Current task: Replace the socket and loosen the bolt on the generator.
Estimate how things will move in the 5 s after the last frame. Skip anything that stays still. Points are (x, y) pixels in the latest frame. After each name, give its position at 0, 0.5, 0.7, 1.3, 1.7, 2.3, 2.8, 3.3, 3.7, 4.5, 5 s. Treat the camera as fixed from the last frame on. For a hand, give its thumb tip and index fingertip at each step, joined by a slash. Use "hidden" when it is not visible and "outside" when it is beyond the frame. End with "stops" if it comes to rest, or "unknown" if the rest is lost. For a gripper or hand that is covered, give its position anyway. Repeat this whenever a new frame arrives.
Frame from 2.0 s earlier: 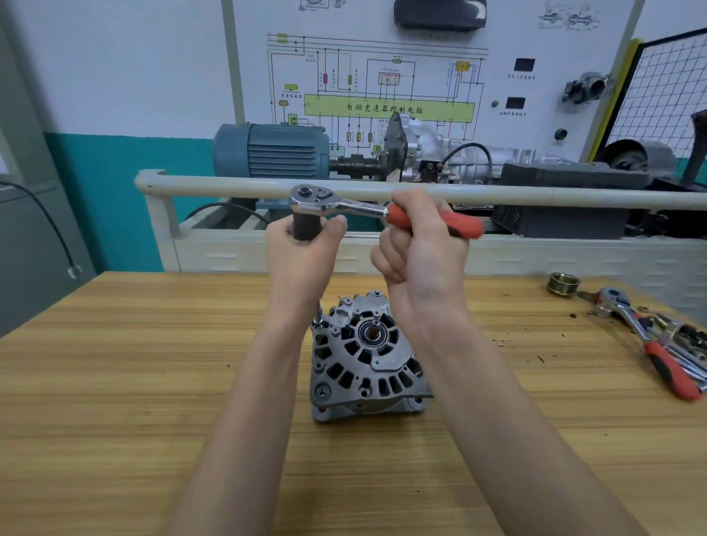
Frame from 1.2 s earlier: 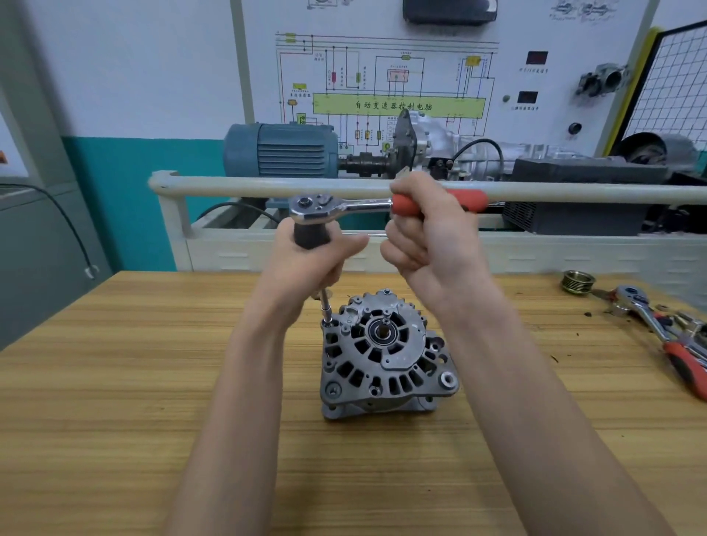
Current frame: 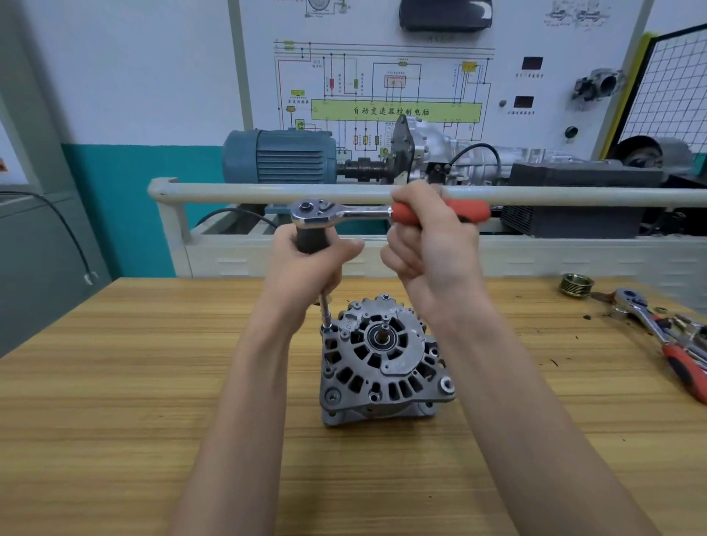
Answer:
red-handled ratchet wrench with extension: (360, 212) (358, 223) (359, 213) (354, 212) (359, 216) (353, 213) (360, 219) (358, 221) (375, 213) (351, 221) (371, 217)
left hand: (359, 244)/(336, 266) (343, 231)/(334, 253) (366, 265)/(339, 278) (367, 259)/(337, 277) (347, 228)/(332, 252) (346, 232)/(329, 254) (371, 273)/(335, 290) (370, 292)/(345, 299) (366, 231)/(351, 253) (363, 277)/(348, 282) (368, 237)/(349, 254)
right hand: (385, 194)/(425, 219) (388, 209)/(425, 239) (378, 187)/(425, 210) (378, 187)/(423, 207) (389, 207)/(422, 231) (379, 204)/(409, 227) (375, 190)/(421, 213) (370, 188)/(426, 210) (403, 200)/(435, 228) (371, 191)/(421, 216) (399, 201)/(438, 232)

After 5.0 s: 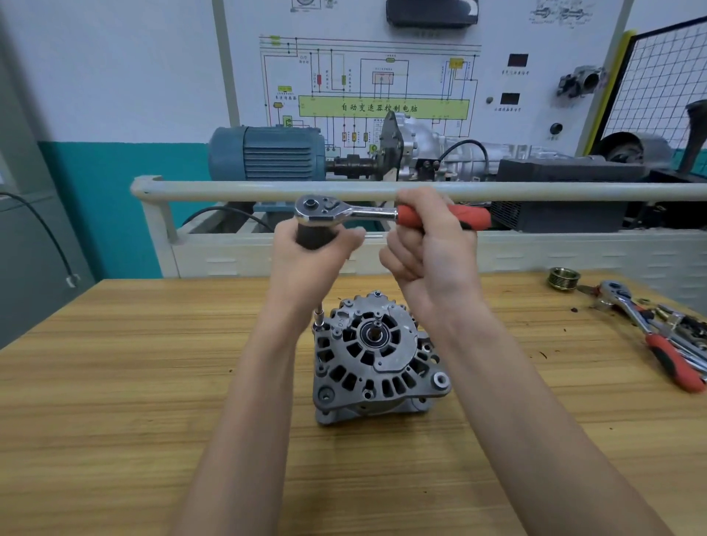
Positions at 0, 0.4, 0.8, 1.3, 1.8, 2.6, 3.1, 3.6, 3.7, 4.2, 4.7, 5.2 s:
red-handled ratchet wrench with extension: (362, 212) (354, 215) (356, 207) (364, 210) (337, 195) (324, 175) (300, 185) (285, 192) (284, 194) (284, 200) (313, 210) (353, 220)
long silver bolt: hidden hidden hidden hidden (322, 324) (322, 324) (319, 322) (317, 310) (316, 307) (313, 291) (457, 295) (460, 368)
left hand: (360, 233)/(341, 251) (366, 260)/(330, 279) (365, 259)/(336, 272) (346, 223)/(327, 249) (332, 208)/(311, 239) (321, 188)/(308, 219) (298, 199)/(287, 225) (283, 207)/(274, 240) (283, 208)/(274, 239) (287, 213)/(278, 246) (313, 223)/(297, 257) (344, 234)/(332, 261)
right hand: (390, 196)/(430, 226) (370, 185)/(412, 209) (375, 182)/(422, 206) (391, 194)/(425, 221) (375, 161)/(406, 205) (357, 322)/(365, 283) (304, 320)/(311, 308) (304, 315)/(307, 311) (305, 314)/(308, 313) (317, 270)/(308, 266) (455, 300)/(459, 293) (461, 372)/(458, 365)

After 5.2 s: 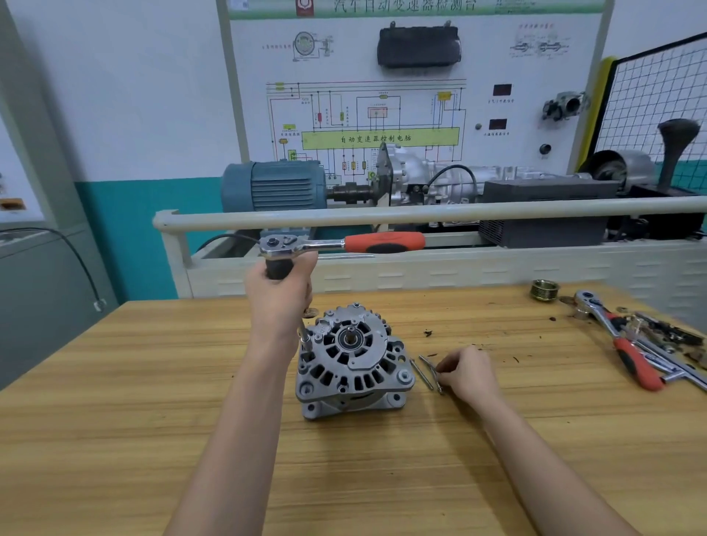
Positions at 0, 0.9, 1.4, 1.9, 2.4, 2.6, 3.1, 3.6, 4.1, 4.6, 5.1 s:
red-handled ratchet wrench with extension: (317, 244) (315, 249) (319, 252) (323, 244) (345, 210) (372, 218) (385, 228) (378, 224) (381, 225) (392, 223) (392, 237)
left hand: (312, 255)/(299, 276) (311, 260)/(297, 279) (316, 260)/(303, 279) (316, 253)/(304, 275) (345, 222)/(336, 242) (366, 221)/(354, 242) (375, 231)/(366, 246) (376, 232)/(361, 246) (368, 233)/(361, 243) (379, 236)/(367, 254) (400, 271)/(371, 276)
right hand: (436, 376)/(434, 369) (412, 369)/(416, 360) (409, 355)/(406, 348) (331, 316)/(348, 296) (328, 327)/(347, 301) (328, 328)/(350, 301) (329, 327)/(348, 303) (329, 327)/(349, 306) (331, 328)/(349, 304) (441, 179)/(429, 205) (443, 184)/(456, 217)

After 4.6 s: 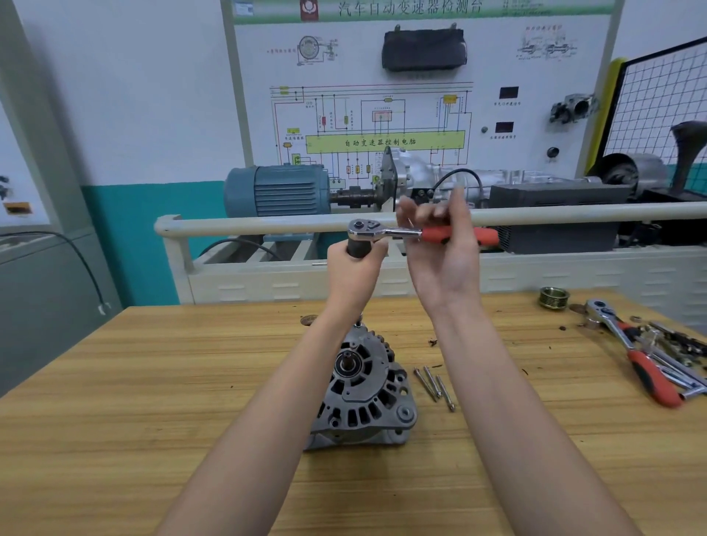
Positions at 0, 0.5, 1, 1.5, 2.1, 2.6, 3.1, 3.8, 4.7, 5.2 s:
red-handled ratchet wrench with extension: (395, 232) (396, 246) (394, 241) (393, 254) (384, 241) (379, 231) (392, 243) (391, 243) (394, 242) (385, 236)
left hand: (382, 244)/(369, 264) (404, 282)/(373, 288) (400, 273)/(377, 285) (388, 262)/(372, 271) (387, 272)/(370, 284) (394, 267)/(375, 274) (381, 251)/(372, 260) (377, 257)/(366, 260) (389, 262)/(372, 268) (374, 256)/(363, 264)
right hand: (447, 187)/(434, 214) (449, 190)/(463, 226) (447, 188)/(466, 221) (474, 225)/(473, 267) (422, 183)/(447, 210) (412, 177)/(437, 198) (461, 217)/(468, 249) (462, 216)/(465, 249) (462, 207)/(470, 239) (447, 197)/(457, 228)

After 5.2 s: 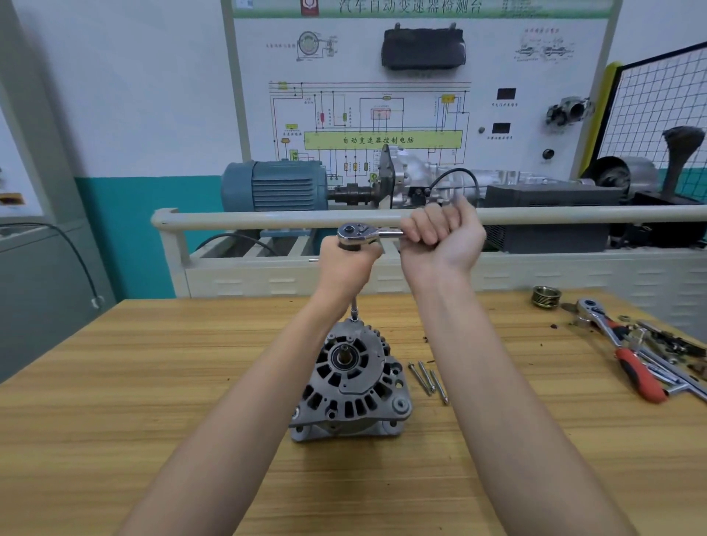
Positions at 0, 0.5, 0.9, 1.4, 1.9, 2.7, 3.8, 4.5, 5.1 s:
red-handled ratchet wrench with extension: (383, 232) (384, 224) (391, 234) (390, 235) (393, 227) (389, 229) (399, 239) (390, 240) (389, 232)
left hand: (372, 252)/(361, 259) (393, 268)/(373, 272) (395, 252)/(375, 267) (375, 254)/(367, 261) (395, 268)/(375, 274) (396, 275)/(372, 280) (387, 258)/(376, 262) (378, 259)/(369, 262) (381, 262)/(373, 270)
right hand: (444, 195)/(453, 225) (417, 176)/(438, 197) (457, 201)/(466, 229) (453, 204)/(460, 233) (419, 177)/(446, 200) (412, 175)/(439, 198) (465, 213)/(474, 243) (463, 217)/(463, 250) (441, 190)/(457, 216)

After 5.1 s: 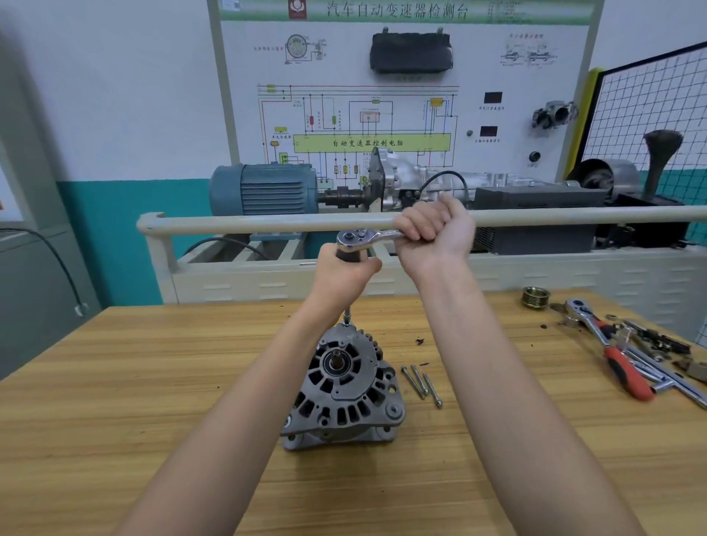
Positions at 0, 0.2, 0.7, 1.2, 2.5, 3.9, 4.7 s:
left hand: (373, 265)/(364, 274) (373, 265)/(370, 267) (373, 265)/(365, 271) (390, 271)/(372, 280) (374, 267)/(361, 276) (377, 268)/(365, 277) (385, 280)/(367, 292)
right hand: (431, 193)/(448, 219) (458, 219)/(460, 253) (426, 189)/(446, 212) (408, 178)/(435, 196) (438, 199)/(450, 228) (442, 199)/(453, 230) (412, 178)/(437, 205)

